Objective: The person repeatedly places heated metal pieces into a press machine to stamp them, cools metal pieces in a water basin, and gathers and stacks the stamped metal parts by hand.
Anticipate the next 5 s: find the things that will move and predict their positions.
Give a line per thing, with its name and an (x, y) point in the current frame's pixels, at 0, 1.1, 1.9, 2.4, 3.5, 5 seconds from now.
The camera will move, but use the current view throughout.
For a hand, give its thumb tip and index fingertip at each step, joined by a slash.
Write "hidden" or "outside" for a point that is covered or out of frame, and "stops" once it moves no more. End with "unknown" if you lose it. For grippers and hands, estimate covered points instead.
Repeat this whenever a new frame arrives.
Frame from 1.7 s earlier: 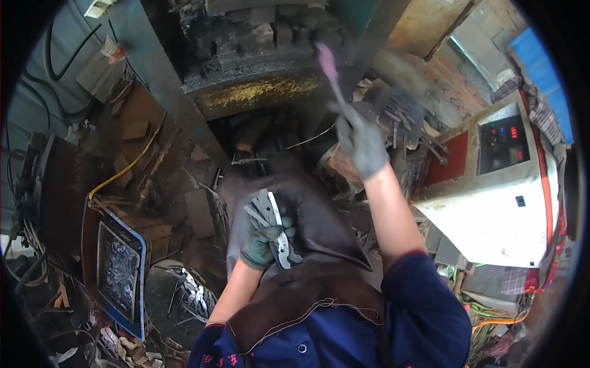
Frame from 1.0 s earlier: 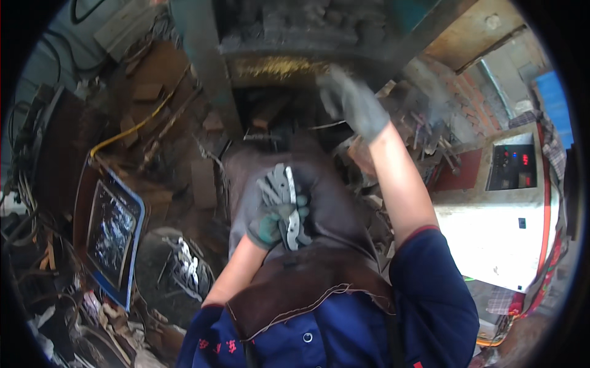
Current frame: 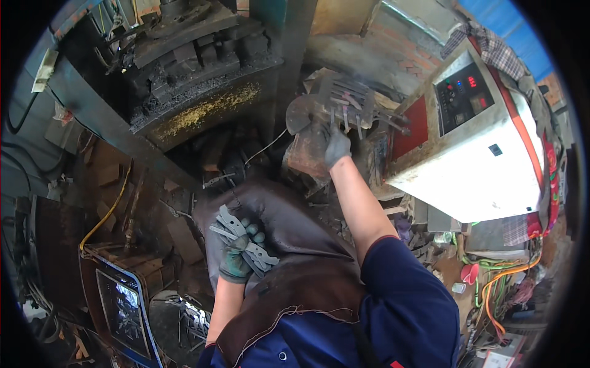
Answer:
flat metal plier blank: hidden hidden (239, 84) (179, 60) (181, 66) (181, 66)
left hand: (246, 238)/(245, 221) (230, 234)/(235, 223) (243, 240)/(244, 218) (241, 242)/(242, 219) (238, 234)/(236, 220) (247, 233)/(251, 218)
right hand: (333, 121)/(327, 121) (218, 157)/(213, 148) (270, 113)/(260, 117) (190, 61)/(186, 71) (293, 163)/(292, 168) (299, 190)/(295, 194)

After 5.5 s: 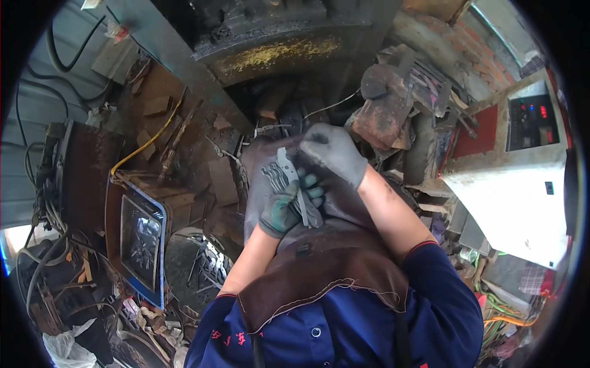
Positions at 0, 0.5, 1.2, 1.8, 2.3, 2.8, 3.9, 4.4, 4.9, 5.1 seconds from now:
bundle of flat metal blanks: (290, 186) (272, 178) (288, 190) (288, 187) (303, 183) (282, 186) (290, 186) (288, 184) (298, 182) (284, 189)
flat metal plier blank: (272, 0) (272, 0) (272, 0) (272, 0) (275, 16) hidden hidden hidden hidden hidden
flat metal plier blank: hidden (299, 178) (425, 110) (421, 87) stops
flat metal plier blank: hidden hidden hidden hidden hidden hidden hidden hidden (332, 162) (361, 90)
left hand: (293, 182)/(304, 171) (281, 177)/(287, 167) (292, 179)/(296, 173) (294, 180)/(298, 173) (307, 180)/(315, 170) (293, 187)/(297, 178) (297, 184)/(300, 172) (291, 184)/(298, 169) (302, 178)/(312, 167) (287, 181)/(295, 173)
right hand: (304, 143)/(306, 147) (295, 203)/(302, 192) (408, 133)/(401, 131) (398, 98)/(390, 103) (289, 47)/(279, 43) (370, 126)/(363, 121) (306, 25)/(302, 29) (282, 22)/(276, 33) (334, 123)/(332, 130) (399, 127)/(388, 125)

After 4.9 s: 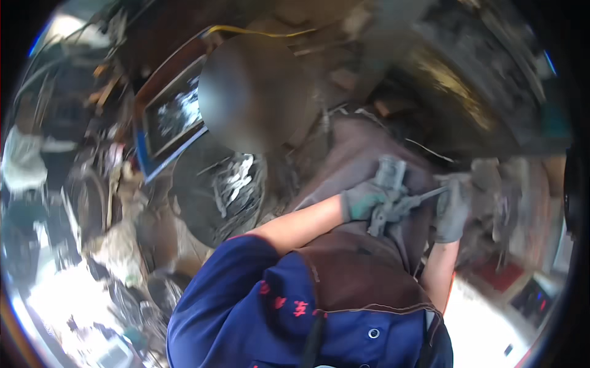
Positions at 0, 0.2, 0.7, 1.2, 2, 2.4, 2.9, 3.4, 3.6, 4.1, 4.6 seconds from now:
bundle of flat metal blanks: (387, 191) (372, 185) (374, 182) (380, 185) (391, 189) (375, 181) (372, 182) stops
flat metal plier blank: (415, 200) (472, 174) (488, 215) hidden hidden (492, 213) stops
flat metal plier blank: hidden hidden hidden hidden hidden (490, 200) (498, 156) (482, 43) (480, 44) (475, 45) (470, 46)
flat metal plier blank: hidden hidden hidden hidden hidden hidden hidden hidden hidden (413, 175) (481, 195)
left hand: (395, 193)/(405, 192) (379, 182)/(389, 182) (382, 180)/(389, 178) (386, 188)/(397, 187) (395, 188)/(404, 187) (376, 185)/(389, 177) (375, 186)/(386, 180) (377, 187)/(389, 182) (377, 184)/(391, 179) (375, 183)/(387, 183) (369, 187)/(384, 178)
right hand: (448, 181)/(440, 182) (473, 225)/(468, 216) (483, 226)/(479, 221) (490, 67)/(485, 63) (471, 194)/(467, 183) (475, 206)/(471, 201) (480, 183)/(476, 177) (480, 49)/(474, 49) (493, 90)/(471, 90) (448, 174)/(442, 177) (473, 206)/(472, 198)

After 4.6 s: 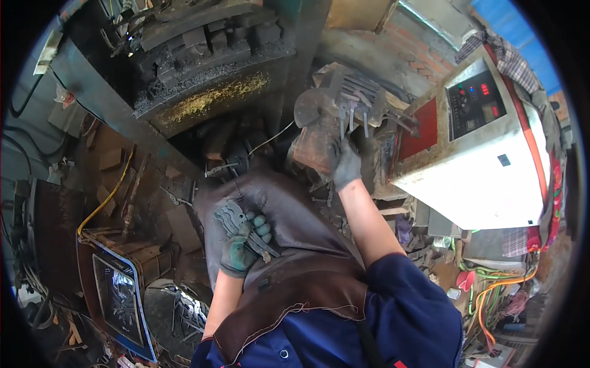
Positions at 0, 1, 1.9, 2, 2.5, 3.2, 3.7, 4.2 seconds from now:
bundle of flat metal blanks: (242, 228) (251, 221) (230, 233) (225, 236) (172, 319) (216, 311) stops
flat metal plier blank: (200, 53) (100, 192) hidden hidden hidden hidden hidden hidden
flat metal plier blank: hidden hidden hidden (221, 223) (167, 256) hidden hidden hidden
left hand: (246, 236)/(252, 215) (256, 215)/(265, 207) (235, 229)/(236, 214) (227, 230)/(226, 219) (174, 306)/(175, 303) (213, 307)/(215, 309) (207, 308)/(211, 308) (207, 308)/(211, 308)
right hand: (346, 136)/(339, 132) (136, 181)/(137, 166) (254, 235)/(252, 225) (255, 234)/(248, 226) (184, 246)/(183, 249) (118, 301)/(119, 300) (115, 274)/(116, 270) (121, 306)/(121, 303)

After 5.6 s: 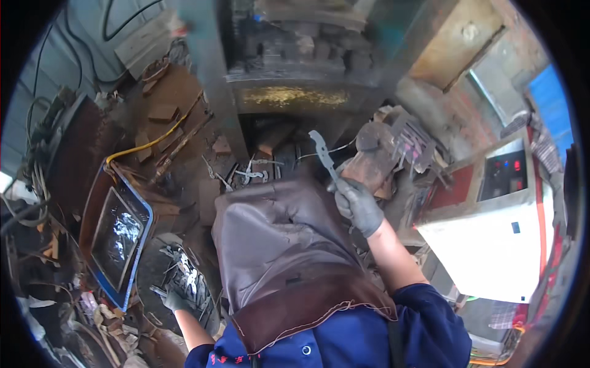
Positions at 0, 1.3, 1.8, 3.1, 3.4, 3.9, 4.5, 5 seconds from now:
bundle of flat metal blanks: (161, 293) (270, 204) (267, 208) (269, 210) (268, 212) (263, 211) (261, 210) (270, 207)
flat metal plier blank: hidden (418, 162) (395, 137) (306, 40) (302, 48) (302, 48) (302, 48) (311, 47)
flat metal plier blank: hidden hidden hidden hidden hidden (291, 192) (408, 164) hidden
left hand: (168, 279)/(162, 282) (276, 200)/(282, 194) (274, 203)/(278, 203) (278, 208)/(284, 203) (276, 209)/(282, 204) (263, 207)/(273, 196) (267, 201)/(275, 194) (277, 206)/(284, 198)
right hand: (341, 180)/(333, 189) (408, 184)/(397, 186) (398, 175)/(388, 173) (310, 44)/(304, 51) (321, 53)/(310, 68) (323, 218)/(318, 219) (406, 172)/(397, 175) (323, 57)/(315, 68)

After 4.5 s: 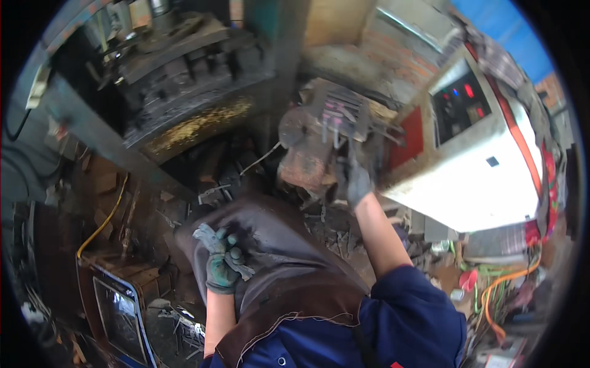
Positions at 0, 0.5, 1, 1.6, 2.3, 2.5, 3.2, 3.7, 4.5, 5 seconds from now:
bundle of flat metal blanks: (220, 249) (227, 243) (236, 251) (221, 244) (224, 243) (225, 243) (216, 238) (220, 242) stops
flat metal plier blank: (177, 85) (184, 74) (67, 268) hidden hidden hidden hidden hidden hidden hidden
flat metal plier blank: (336, 129) hidden hidden (338, 130) (194, 61) (195, 60) (192, 69) (189, 75) (190, 84) hidden
flat metal plier blank: hidden hidden hidden hidden hidden hidden (227, 239) (342, 137) hidden hidden
left hand: (222, 239)/(227, 228) (233, 240)/(237, 228) (235, 240)/(239, 228) (227, 239)/(229, 228) (232, 238)/(235, 226) (232, 238)/(235, 226) (217, 238)/(223, 219) (220, 236)/(224, 222) (222, 241)/(227, 224) (225, 242)/(230, 223)
right hand: (352, 148)/(344, 155) (211, 72)/(209, 87) (155, 213)/(137, 184) (341, 147)/(338, 143) (194, 67)/(189, 74) (192, 65)/(187, 73) (253, 247)/(257, 245) (344, 154)/(338, 153) (199, 117)/(199, 127) (328, 128)/(318, 126)

